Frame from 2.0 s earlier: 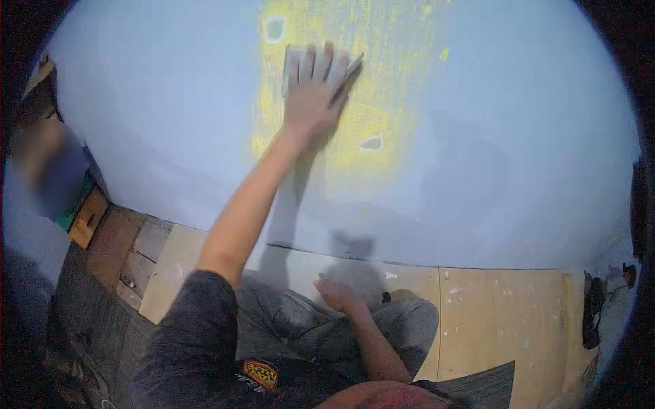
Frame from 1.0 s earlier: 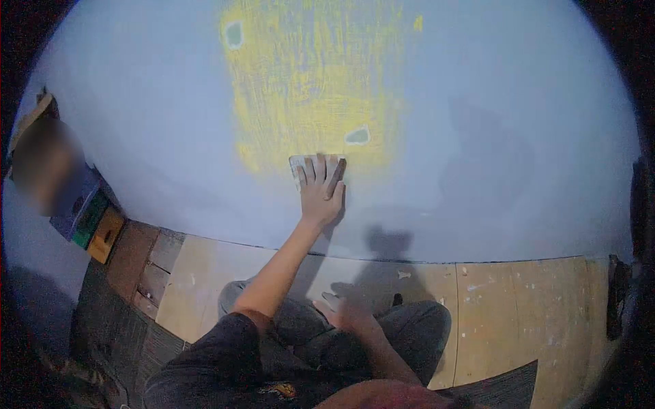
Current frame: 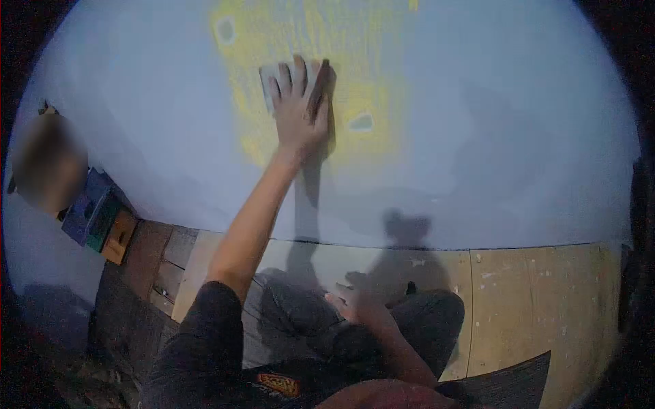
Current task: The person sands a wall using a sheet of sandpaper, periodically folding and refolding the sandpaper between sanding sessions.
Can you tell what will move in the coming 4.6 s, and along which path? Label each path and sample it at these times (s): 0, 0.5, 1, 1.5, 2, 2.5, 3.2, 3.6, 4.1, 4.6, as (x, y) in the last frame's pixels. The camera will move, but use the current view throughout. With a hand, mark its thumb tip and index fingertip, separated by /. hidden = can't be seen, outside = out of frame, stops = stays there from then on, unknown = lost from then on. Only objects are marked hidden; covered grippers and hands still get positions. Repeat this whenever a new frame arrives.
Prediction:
folded sheet of sandpaper: (294, 87) (315, 132) (272, 16) (310, 126) outside (313, 156) (312, 97) (290, 37) (308, 107) (276, 5)
left hand: (327, 97)/(320, 63) (346, 144)/(336, 115) (322, 16)/outside (342, 132)/(324, 100) outside (338, 165)/(323, 138) (348, 108)/(326, 75) (328, 45)/(313, 10) (337, 118)/(319, 86) (314, 18)/outside
right hand: (327, 297)/(338, 286) (330, 298)/(337, 285) (331, 299)/(341, 288) (327, 302)/(337, 287) (329, 300)/(341, 289) (332, 301)/(341, 285) (334, 303)/(344, 287) (337, 304)/(350, 289) (331, 309)/(340, 292) (348, 303)/(351, 289)

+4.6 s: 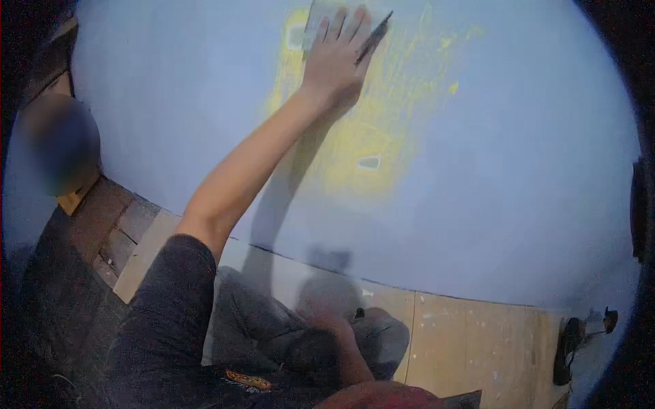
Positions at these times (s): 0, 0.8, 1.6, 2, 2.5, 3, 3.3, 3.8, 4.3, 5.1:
folded sheet of sandpaper: (345, 31) (333, 54) (308, 278) (300, 287) (306, 290) (313, 304) (314, 307) (303, 291) (407, 120) (386, 171)
left hand: (368, 57)/(372, 23) (356, 76)/(356, 44) (305, 272)/(308, 271) (295, 283)/(300, 279) (293, 294)/(296, 290) (296, 304)/(304, 306) (304, 317)/(312, 310) (307, 326)/(318, 319) (300, 293)/(305, 280) (306, 309)/(312, 300)
right hand: (298, 315)/(302, 303) (296, 314)/(303, 300) (313, 301)/(325, 284) (290, 304)/(297, 294) (312, 298)/(310, 282) (313, 294)/(308, 294) (312, 289)/(308, 282) (315, 293)/(308, 294) (390, 129)/(392, 95) (365, 174)/(382, 147)

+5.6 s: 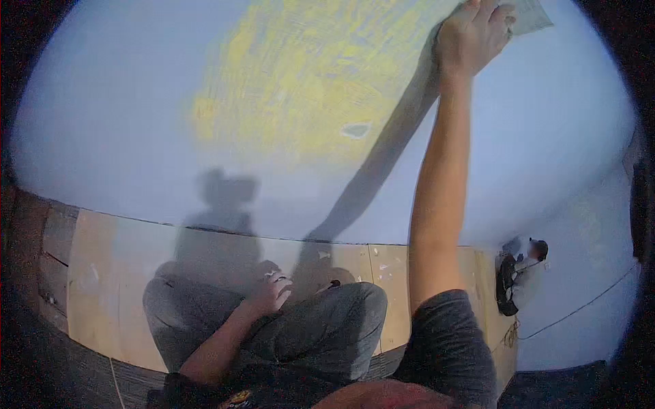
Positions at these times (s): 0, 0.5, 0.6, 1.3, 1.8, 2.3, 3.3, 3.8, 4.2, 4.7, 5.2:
folded sheet of sandpaper: (512, 16) (391, 240) (322, 303) (251, 296) (254, 292) (248, 271) (324, 121) outside (341, 114) outside (271, 215)
left hand: (288, 293)/(290, 282) (267, 257)/(280, 260) (255, 254)/(279, 264) (238, 254)/(244, 256) (243, 239)/(244, 242) (246, 257)/(242, 253) (241, 254)/(241, 249) (247, 254)/(247, 253) (241, 260)/(240, 255) (247, 255)/(245, 253) (240, 252)/(237, 243)
right hand: outside (327, 107)/(355, 84) (280, 179)/(299, 158) (265, 285)/(261, 291) (263, 281)/(252, 272) (240, 304)/(233, 288) (301, 130)/(319, 106) outside (333, 121)/(330, 92) (399, 2)/outside (267, 224)/(266, 206)

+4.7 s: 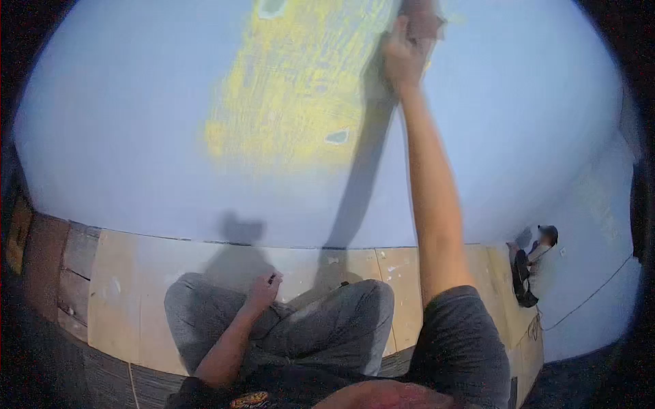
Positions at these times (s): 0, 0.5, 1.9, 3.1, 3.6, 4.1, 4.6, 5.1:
folded sheet of sandpaper: (422, 18) (300, 239) (338, 50) (447, 43) (365, 100) (364, 149) (403, 46) (342, 172)
left hand: (279, 278)/(277, 277) (272, 276)/(267, 268) (333, 73)/(369, 43) (428, 60)/(464, 57) (345, 110)/(381, 105) (348, 161)/(379, 151) (400, 55)/(423, 36) (329, 181)/(360, 170)
right hand: (395, 32)/(407, 14) (296, 248)/(294, 231) (314, 289)/(314, 270) (319, 291)/(316, 272) (325, 291)/(320, 272) (323, 293)/(319, 276) (322, 293)/(320, 272) (328, 293)/(325, 272)

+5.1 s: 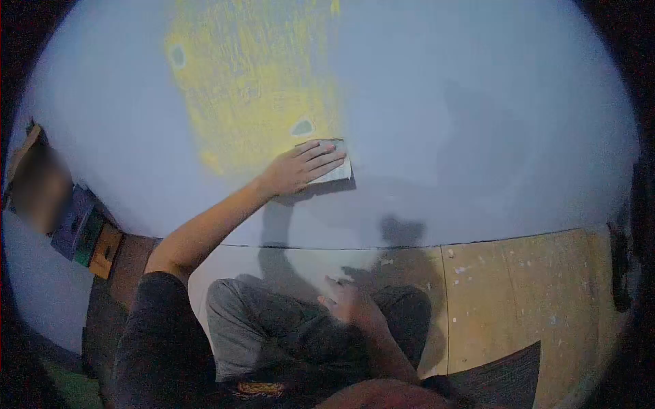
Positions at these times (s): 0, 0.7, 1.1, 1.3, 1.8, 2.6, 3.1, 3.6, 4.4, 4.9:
folded sheet of sandpaper: (323, 161) (345, 150) (329, 79) (317, 33) (305, 37) (304, 224) (301, 257) (318, 264) (324, 265) (315, 274)
left hand: (314, 173)/(342, 153) (329, 156)/(358, 130) outside (311, 24)/outside (291, 58)/(316, 28) (305, 243)/(312, 226) (294, 257)/(304, 249) (310, 268)/(315, 269) (322, 286)/(319, 284) (301, 262)/(308, 266)
right hand: (321, 299)/(328, 275) (320, 299)/(328, 278) (320, 299)/(327, 276) (319, 298)/(327, 277) (321, 299)/(329, 278) (331, 287)/(341, 280) (302, 278)/(311, 273) (313, 267)/(321, 265) (318, 269)/(329, 262) (317, 273)/(328, 257)

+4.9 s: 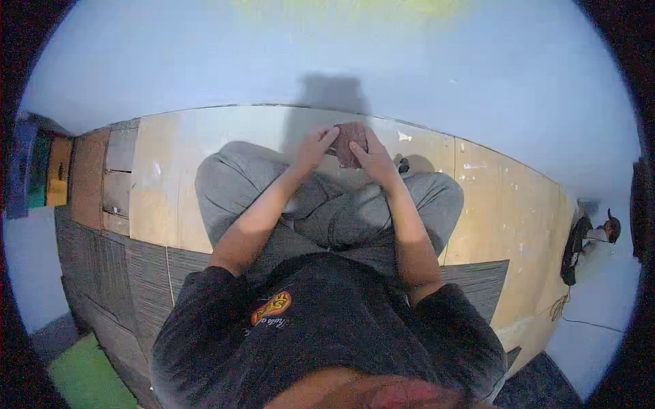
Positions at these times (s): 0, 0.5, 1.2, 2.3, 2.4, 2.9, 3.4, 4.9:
folded sheet of sandpaper: (349, 144) (346, 158) (348, 168) (348, 166) (348, 169) (337, 164) hidden hidden
left hand: (337, 129)/(339, 134) (347, 152)/(348, 143) (349, 148)/(351, 147) (338, 158)/(338, 155) (337, 161)/(340, 157) (332, 147)/(328, 133) (322, 143)/(318, 133) (329, 158)/(323, 149)
right hand: (352, 144)/(361, 125) (357, 145)/(362, 141) (358, 146)/(362, 139) (357, 155)/(356, 134) (351, 169)/(347, 151) (359, 161)/(358, 139) unknown

